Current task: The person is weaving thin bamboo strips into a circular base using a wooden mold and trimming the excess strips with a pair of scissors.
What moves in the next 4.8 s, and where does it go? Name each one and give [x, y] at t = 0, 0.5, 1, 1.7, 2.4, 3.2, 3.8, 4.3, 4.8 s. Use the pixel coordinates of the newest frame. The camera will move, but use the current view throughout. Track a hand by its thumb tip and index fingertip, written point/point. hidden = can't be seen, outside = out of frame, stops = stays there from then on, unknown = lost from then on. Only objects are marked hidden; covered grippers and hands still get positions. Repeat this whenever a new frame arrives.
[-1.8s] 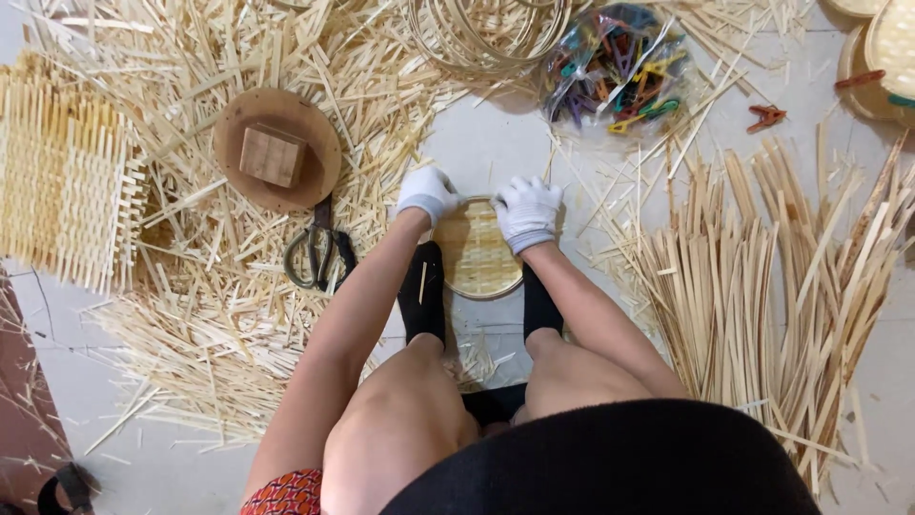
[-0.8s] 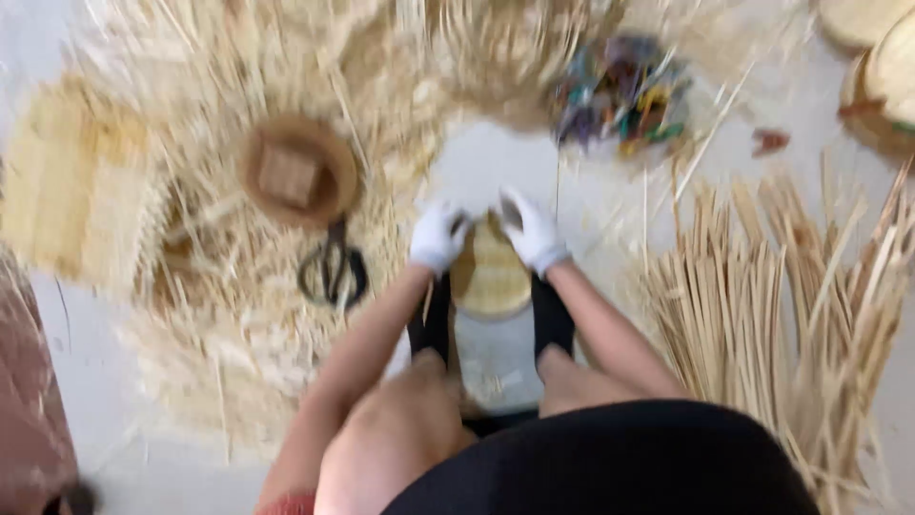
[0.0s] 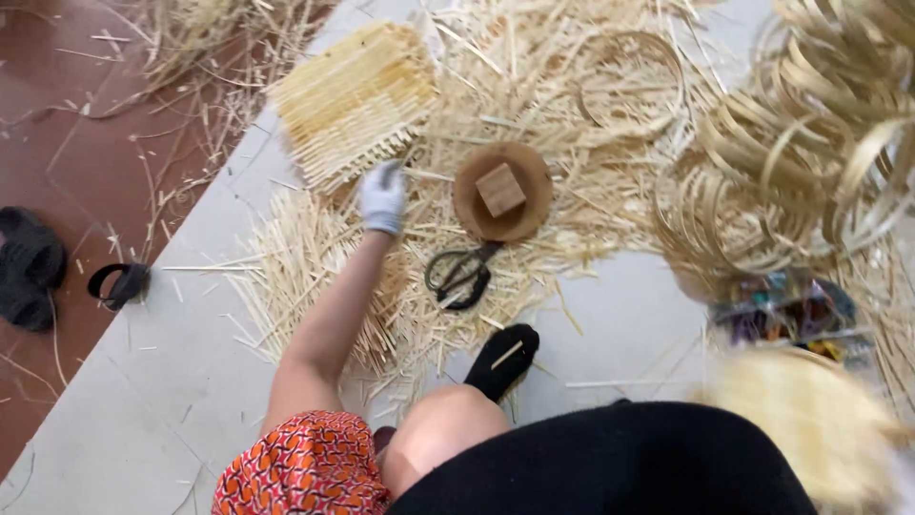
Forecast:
woven bamboo mat: [355, 103] [348, 102] [300, 64] [629, 331] [584, 324] [564, 318] [573, 323] [592, 329] [607, 334]
round wooden mold with block handle: [502, 192] [502, 192] [502, 192] [502, 192] [595, 327] [590, 325] [592, 325] [595, 330] [580, 335]
left hand: [402, 173]/[401, 165] [316, 171]/[304, 163] [273, 114]/[272, 112] [560, 255]/[575, 205] [608, 346]/[649, 325] [603, 351]/[650, 331] [602, 351]/[648, 331] [604, 354]/[649, 331] [576, 316]/[586, 288]

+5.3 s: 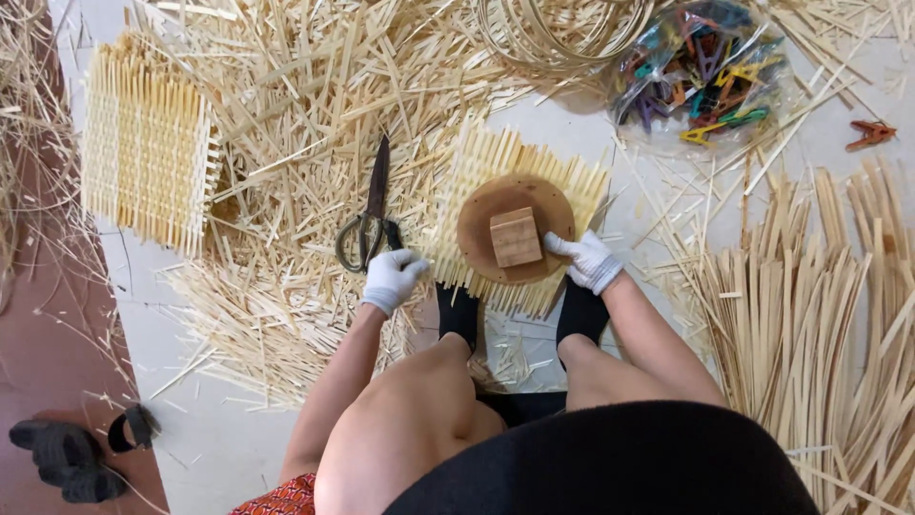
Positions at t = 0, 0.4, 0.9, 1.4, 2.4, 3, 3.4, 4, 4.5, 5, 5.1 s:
woven bamboo mat: [515, 217] [520, 221] [519, 224] [515, 222] [507, 221] [536, 204] [538, 205] [541, 206] stops
left hand: [425, 264]/[422, 265] [352, 255]/[352, 254] [382, 266]/[373, 262] [430, 269]/[427, 267] [325, 267]/[302, 244] [502, 254]/[528, 213] [502, 274]/[529, 211] [504, 264]/[534, 218] [524, 196]/[525, 131] [525, 193]/[523, 135] [525, 193]/[522, 138]
right hand: [549, 236]/[543, 218] [549, 234]/[541, 217] [549, 236]/[542, 217] [547, 233]/[541, 215] [551, 239]/[532, 215] [581, 255]/[548, 225] [557, 280]/[557, 212] [561, 271]/[560, 210] [562, 236]/[588, 141] [565, 228]/[581, 141] [566, 228]/[580, 141]

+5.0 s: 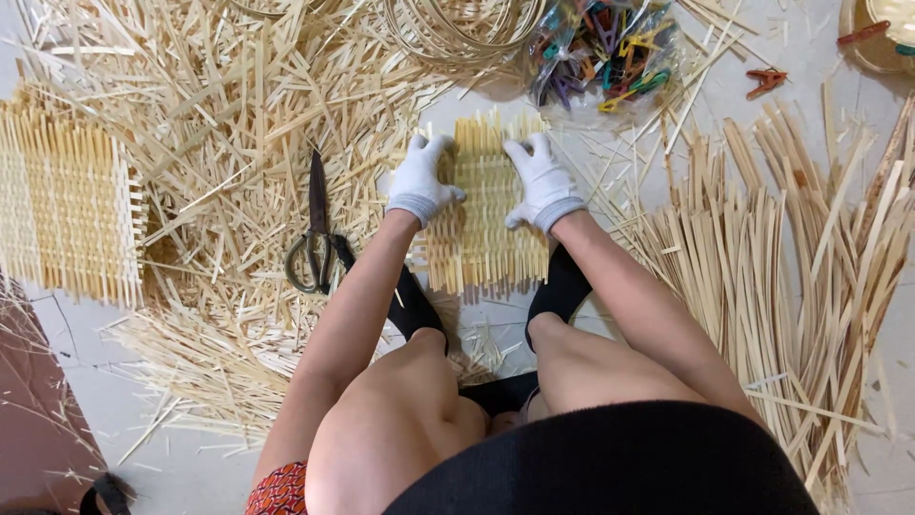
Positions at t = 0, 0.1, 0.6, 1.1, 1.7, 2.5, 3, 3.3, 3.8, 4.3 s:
woven bamboo mat: [483, 205] [485, 206] [485, 206] [485, 208] [481, 200] [481, 209] [477, 211] [480, 210] [481, 223] [489, 210]
left hand: [464, 200]/[451, 145] [464, 200]/[451, 148] [462, 195]/[443, 137] [463, 197]/[433, 151] [485, 253]/[488, 203] [494, 272]/[497, 222] [493, 267]/[496, 216] [462, 223]/[460, 206] [447, 225]/[438, 199] [453, 233]/[468, 210]
right hand: [509, 227]/[507, 143] [509, 227]/[507, 143] [510, 226]/[511, 139] [509, 230]/[511, 146] [498, 255]/[502, 195] [471, 200]/[475, 148] [473, 190]/[487, 144] [505, 219]/[538, 200] [515, 226]/[524, 208] [518, 211]/[558, 185]

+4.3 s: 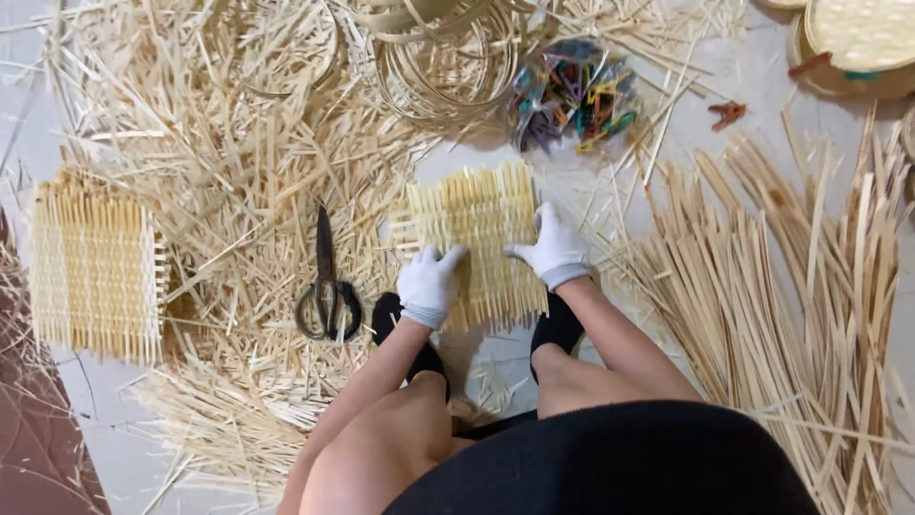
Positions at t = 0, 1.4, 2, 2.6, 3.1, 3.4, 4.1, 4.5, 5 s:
bamboo hoop: hidden hidden [458, 219] [439, 229] [466, 226] [473, 242] stops
left hand: [446, 271]/[458, 247] [427, 232]/[424, 213] [402, 232]/[404, 211] [397, 243]/[400, 227] [408, 241]/[393, 207] [416, 244]/[410, 225] [418, 233]/[413, 222] [416, 226]/[415, 219] [420, 232]/[416, 207]
right hand: [505, 246]/[540, 220] [884, 134]/[904, 114] [546, 185]/[536, 180] [650, 33]/[629, 30] [517, 221]/[514, 204] [514, 220]/[520, 205] [515, 215]/[518, 200] [517, 213]/[523, 197] [516, 221]/[520, 207]

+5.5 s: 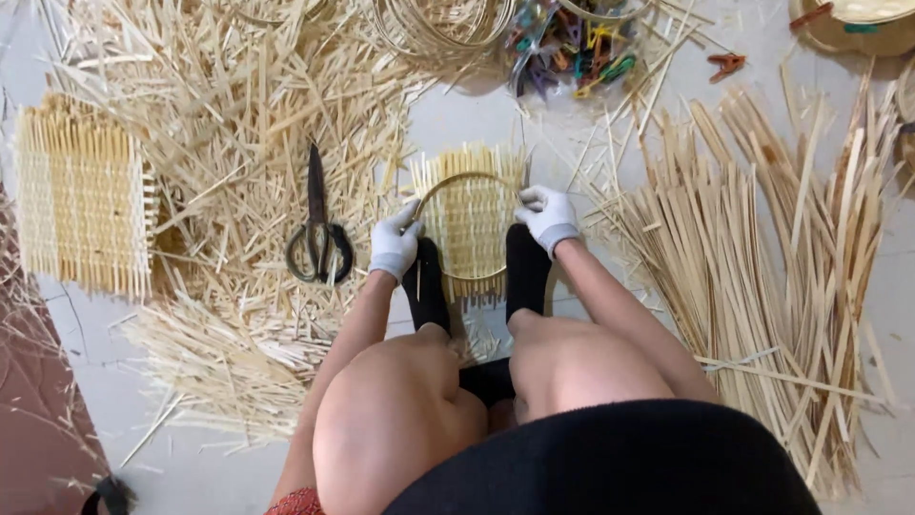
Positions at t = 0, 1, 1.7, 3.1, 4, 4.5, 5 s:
woven bamboo mat: [469, 222] [461, 245] [461, 250] [460, 259] [474, 253] [469, 255] [465, 253]
bamboo hoop: [467, 226] [461, 246] [461, 244] [460, 252] [477, 252] [474, 253] [468, 262]
left hand: [419, 228]/[415, 205] [448, 209]/[459, 185] [454, 198]/[461, 186] [426, 229]/[428, 211] [479, 295]/[479, 298] [449, 277]/[445, 292] [449, 226]/[446, 226]
right hand: [514, 214]/[517, 200] [485, 205]/[480, 194] [467, 179]/[475, 187] [429, 204]/[437, 204] [410, 240]/[420, 221] [426, 201]/[448, 211] [517, 237]/[525, 231]

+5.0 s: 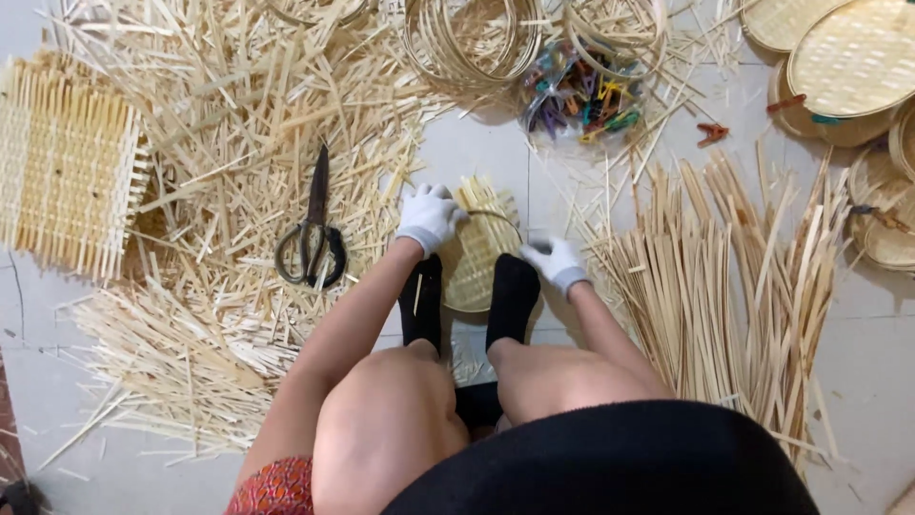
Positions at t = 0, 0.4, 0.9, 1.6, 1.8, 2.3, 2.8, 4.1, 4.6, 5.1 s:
woven bamboo mat: [472, 250] [473, 258] [469, 257] [468, 255] [470, 256] [469, 260] [472, 252] [483, 222] [485, 251] [486, 249]
bamboo hoop: [472, 260] [473, 262] [469, 257] [469, 255] [470, 256] [469, 260] [472, 252] [483, 222] [485, 255] [486, 245]
left hand: [462, 220]/[458, 220] [464, 221]/[471, 200] [463, 212]/[469, 202] [444, 227]/[443, 217] [439, 229]/[439, 214] [437, 230]/[439, 216] [432, 234]/[429, 236] [440, 213]/[447, 200] [460, 282]/[465, 276] [322, 357]/[320, 330]
right hand: [522, 243]/[528, 238] [486, 217]/[481, 205] [477, 208]/[480, 198] [470, 197]/[474, 201] [451, 204]/[460, 201] [454, 209]/[461, 205] [486, 196]/[492, 213] [509, 187]/[508, 184] [514, 287]/[498, 261] [605, 242]/[604, 214]

